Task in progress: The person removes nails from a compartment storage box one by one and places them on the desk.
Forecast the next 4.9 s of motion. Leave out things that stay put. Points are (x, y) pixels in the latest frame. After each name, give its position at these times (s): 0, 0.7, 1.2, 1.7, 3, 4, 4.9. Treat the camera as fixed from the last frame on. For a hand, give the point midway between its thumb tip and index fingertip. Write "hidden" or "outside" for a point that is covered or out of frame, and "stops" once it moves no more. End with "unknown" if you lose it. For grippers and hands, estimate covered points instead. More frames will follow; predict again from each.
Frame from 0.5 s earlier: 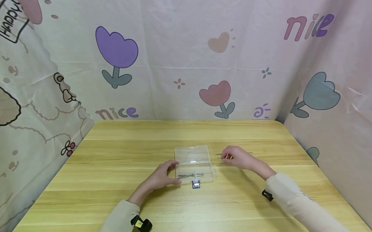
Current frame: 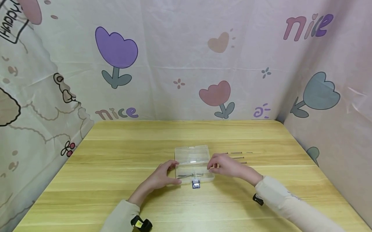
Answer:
small silver nail: (199, 175) (199, 175) (199, 175) (200, 175) (208, 160) (233, 153) (248, 156)
right hand: (206, 172) (198, 179) (197, 179) (197, 180) (205, 163) (231, 156) (247, 157)

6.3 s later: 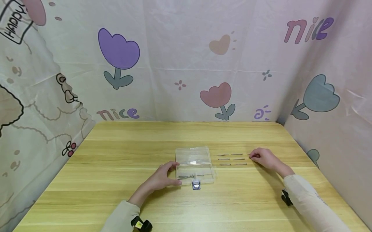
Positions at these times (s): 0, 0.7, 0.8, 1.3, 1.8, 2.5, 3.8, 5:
right hand: (249, 160) (249, 160) (249, 160) (243, 159) (227, 164) (202, 176) (197, 180) (197, 179)

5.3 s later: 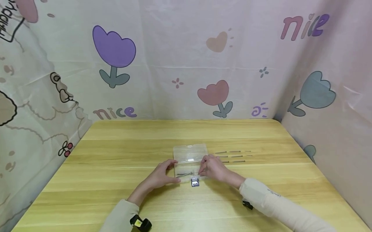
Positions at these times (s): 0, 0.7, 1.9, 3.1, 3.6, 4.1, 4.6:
small silver nail: (199, 173) (201, 169) (240, 156) (252, 161) stops
right hand: (196, 178) (198, 173) (238, 157) (251, 163) stops

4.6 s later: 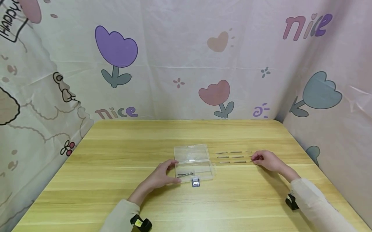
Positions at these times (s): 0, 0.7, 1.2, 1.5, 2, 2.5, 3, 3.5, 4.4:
right hand: (250, 162) (222, 163) (195, 167) (186, 172) (180, 178) stops

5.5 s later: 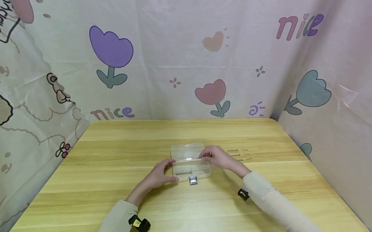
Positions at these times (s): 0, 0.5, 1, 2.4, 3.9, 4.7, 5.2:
long gray nail: (202, 157) (227, 152) (244, 147) (257, 150) hidden (258, 150) (258, 150)
right hand: (198, 160) (222, 155) (239, 148) (254, 152) (246, 149) (209, 162) (190, 171)

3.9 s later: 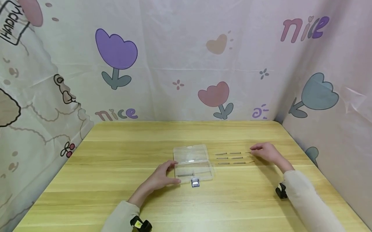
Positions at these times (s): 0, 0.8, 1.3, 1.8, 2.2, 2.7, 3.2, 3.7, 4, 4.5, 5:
long gray nail: (185, 175) (185, 175) (185, 175) (185, 175) (184, 175) (184, 175) (184, 176) (184, 177) (183, 177) (183, 177) (182, 166)
right hand: (249, 151) (211, 164) (192, 172) (183, 175) (181, 178) (180, 179) (179, 179) (177, 178) (176, 178) (176, 179) (177, 169)

